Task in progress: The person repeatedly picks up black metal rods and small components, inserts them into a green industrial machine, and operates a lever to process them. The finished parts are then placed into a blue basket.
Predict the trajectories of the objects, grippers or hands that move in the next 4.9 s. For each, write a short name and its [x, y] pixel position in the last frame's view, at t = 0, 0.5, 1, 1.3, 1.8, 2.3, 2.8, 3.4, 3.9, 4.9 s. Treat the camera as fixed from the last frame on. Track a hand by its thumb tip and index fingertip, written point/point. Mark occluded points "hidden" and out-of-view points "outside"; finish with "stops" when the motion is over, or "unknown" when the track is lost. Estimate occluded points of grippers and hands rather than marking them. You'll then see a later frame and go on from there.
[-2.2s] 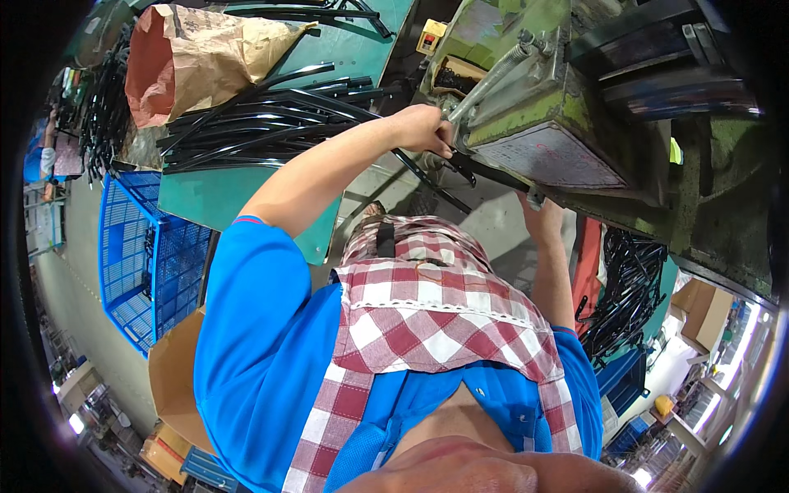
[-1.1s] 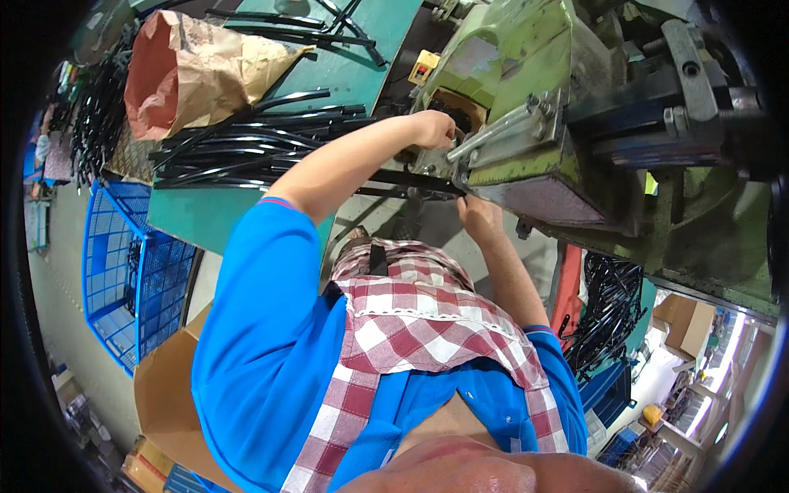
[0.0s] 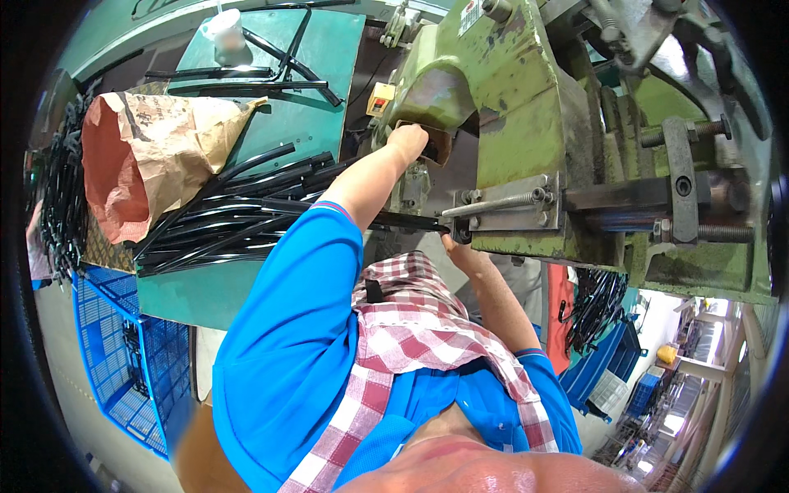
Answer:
curved black metal tube: [413, 222] [414, 224] [410, 241] [412, 240] [393, 248] [395, 242] [430, 224] [427, 221] [429, 222] [414, 224]
black bent rod frame with side tube: hidden hidden hidden hidden [397, 262] [402, 261] [385, 248] [380, 245] [376, 242] [370, 266]
left hand: [417, 143]/[416, 144] [413, 144]/[410, 147] [409, 143]/[406, 146] [409, 137]/[407, 140] [414, 204]/[414, 197] [420, 220]/[404, 207] [418, 219]/[418, 209] [421, 224]/[407, 216] [420, 224]/[408, 229] [396, 247]/[387, 228]
right hand: [442, 235]/[450, 222] [446, 236]/[451, 214] [462, 249]/[469, 232] [470, 246]/[474, 234] [467, 245]/[464, 228] [451, 237]/[448, 220] [429, 229]/[435, 208] [423, 224]/[429, 208] [432, 231]/[439, 216] [439, 230]/[445, 211]

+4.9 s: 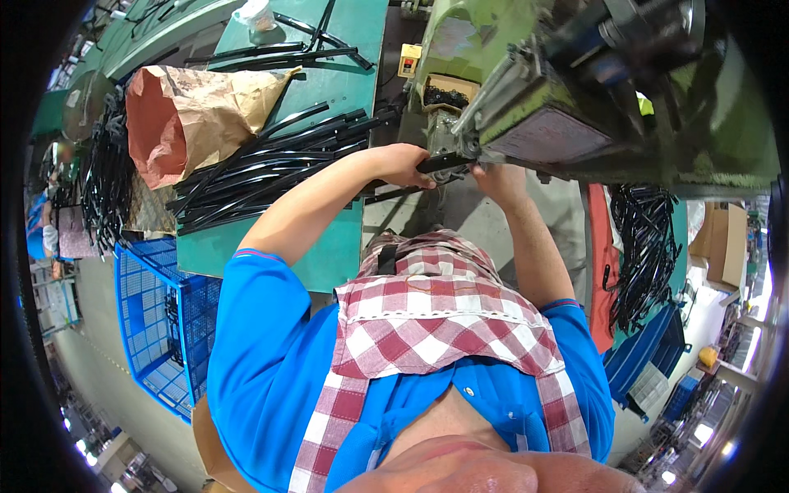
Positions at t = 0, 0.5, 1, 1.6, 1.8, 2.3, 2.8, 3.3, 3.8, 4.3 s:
curved black metal tube: [444, 161] [516, 244] [504, 333] [513, 390] [513, 409] [555, 372] [540, 381] [554, 358] hidden hidden
black bent rod frame with side tube: [394, 194] [544, 240] [585, 305] [588, 419] [567, 433] [558, 412] [546, 416] [532, 399] hidden hidden
U-shaped black metal rod: hidden hidden hidden [615, 292] [615, 292] [615, 292] [615, 292] [615, 292] [611, 289] [677, 322]
left hand: [427, 186]/[419, 169] [466, 257]/[451, 255] [493, 334]/[492, 317] [513, 359]/[527, 362] [513, 347]/[523, 349] [495, 307]/[505, 308] [493, 298]/[500, 294] [480, 290]/[484, 283] [471, 271]/[474, 263] [493, 271]/[496, 263]
right hand: [473, 174]/[479, 156] [528, 249]/[534, 236] [508, 355]/[514, 345] [500, 403]/[505, 404] [507, 425]/[510, 429] [529, 386]/[528, 392] [525, 363]/[530, 369] [550, 317]/[551, 317] [590, 288]/[596, 289] [677, 317]/[677, 314]

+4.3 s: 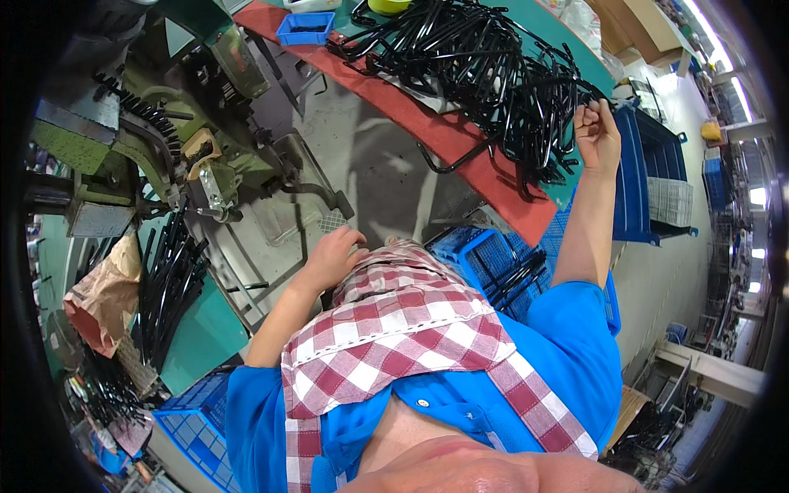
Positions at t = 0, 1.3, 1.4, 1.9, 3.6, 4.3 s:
U-shaped black metal rod: [592, 105] [525, 177] [487, 193] [285, 258] [264, 201] [282, 194]
left hand: [364, 253]/[361, 243] [241, 139]/[249, 137] [248, 131]/[256, 131] [249, 128]/[253, 128] [261, 196]/[260, 198] [269, 221]/[264, 219]
right hand: [603, 104]/[600, 101] [668, 148]/[668, 147] [647, 154]/[645, 151] [354, 215]/[359, 204] [273, 198]/[286, 187] [291, 194]/[291, 186]

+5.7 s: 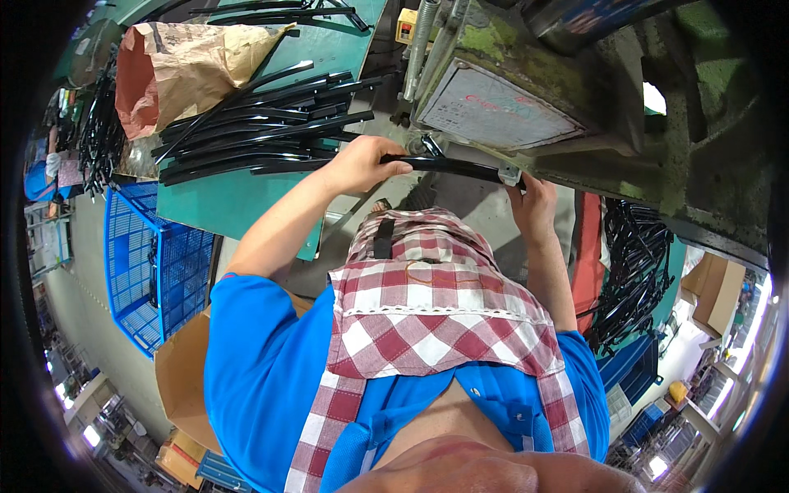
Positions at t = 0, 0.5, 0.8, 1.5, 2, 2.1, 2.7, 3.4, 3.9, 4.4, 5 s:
U-shaped black metal rod: [432, 147] [432, 147] [432, 147] [423, 162] [425, 152] [425, 153] [423, 157] [421, 162] [454, 175] hidden hidden
curved black metal tube: [425, 164] [466, 144] [460, 144] [436, 147] [420, 141] [416, 133] [414, 137] [395, 137] [405, 158] [423, 190] [439, 166]
left hand: [407, 170]/[402, 161] [422, 136]/[418, 130] [422, 132]/[409, 128] [427, 138]/[424, 136] [438, 86]/[440, 81] [441, 75]/[442, 74] [452, 73]/[450, 76] [447, 70]/[449, 71] [452, 128]/[461, 124] [443, 145]/[433, 131] [446, 152]/[428, 138]
right hand: [503, 183]/[514, 166] [524, 171]/[533, 155] [528, 168]/[540, 154] [449, 172]/[465, 147] [451, 159]/[460, 151] [454, 161]/[464, 151] [459, 173]/[470, 155] [466, 170]/[476, 155] [491, 183]/[499, 158] [462, 170]/[466, 145] [440, 153]/[455, 135]

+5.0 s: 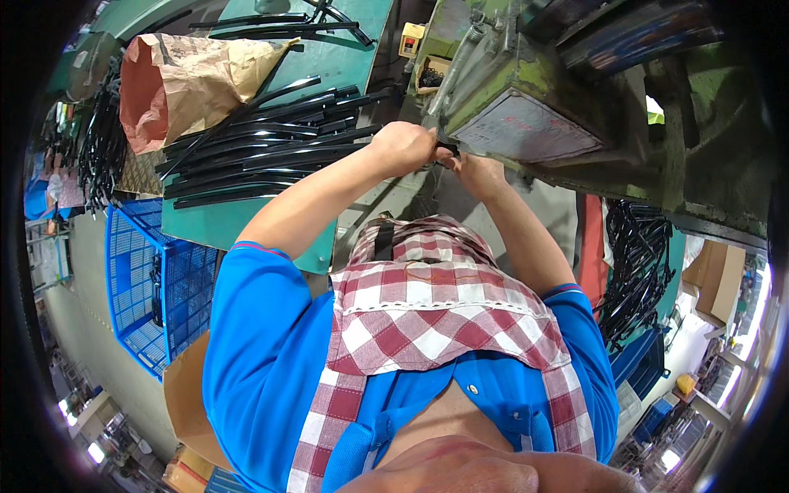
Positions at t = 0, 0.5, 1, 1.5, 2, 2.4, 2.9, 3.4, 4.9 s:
U-shaped black metal rod: hidden hidden [447, 162] [489, 149] [522, 201] [537, 195] [465, 196] stops
curved black metal tube: [444, 147] [444, 149] [444, 151] [425, 159] [411, 208] [442, 188] [415, 187] stops
left hand: [446, 155]/[428, 143] [429, 166]/[420, 150] [420, 173]/[415, 142] [439, 174]/[432, 155] [448, 184]/[432, 177] [448, 193]/[432, 193] [442, 90]/[442, 83] [447, 76]/[445, 78] [345, 105]/[344, 108]
right hand: [440, 156]/[453, 139] [456, 165]/[463, 149] [461, 164]/[473, 148] [546, 184]/[580, 173] [577, 242]/[562, 236] [589, 260]/[594, 227] [535, 224]/[539, 239] [503, 283]/[507, 287] [493, 245]/[499, 243]

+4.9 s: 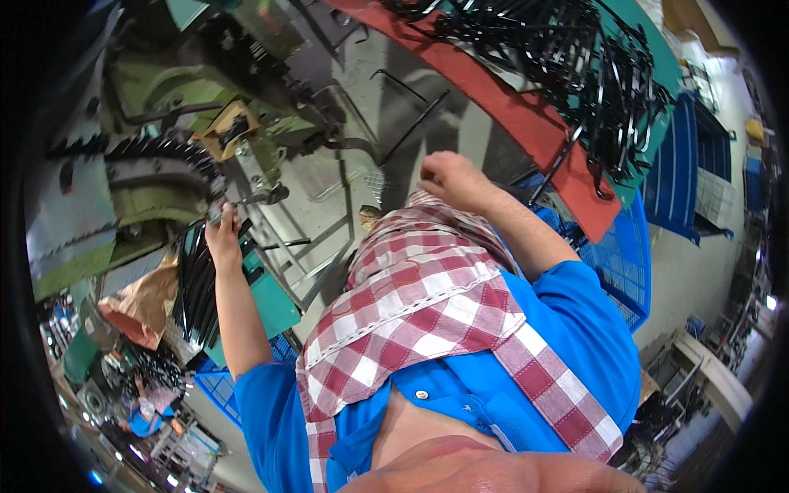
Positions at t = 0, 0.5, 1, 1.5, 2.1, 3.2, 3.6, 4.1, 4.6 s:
U-shaped black metal rod: [557, 166] [551, 171] [653, 76] [366, 131] [307, 186] [294, 188] [302, 163] [299, 170] [299, 170]
curved black metal tube: [238, 327] [238, 327] [238, 327] [238, 327] [238, 327] [238, 327] [242, 305] [252, 296] [288, 234]
left hand: [227, 206]/[230, 206] [322, 181]/[324, 181] [330, 193]/[333, 192] [322, 202]/[323, 200] [311, 156]/[314, 162] [312, 152]/[306, 154] [268, 282]/[266, 280] [273, 273]/[267, 265] [328, 208]/[315, 196]
right hand: [427, 186]/[433, 177] [545, 166]/[550, 161] [643, 61]/[628, 69] [365, 116]/[369, 125] [326, 173]/[338, 165] [335, 142]/[353, 155] [348, 123]/[357, 131] [377, 122]/[380, 118] [374, 165]/[360, 146]

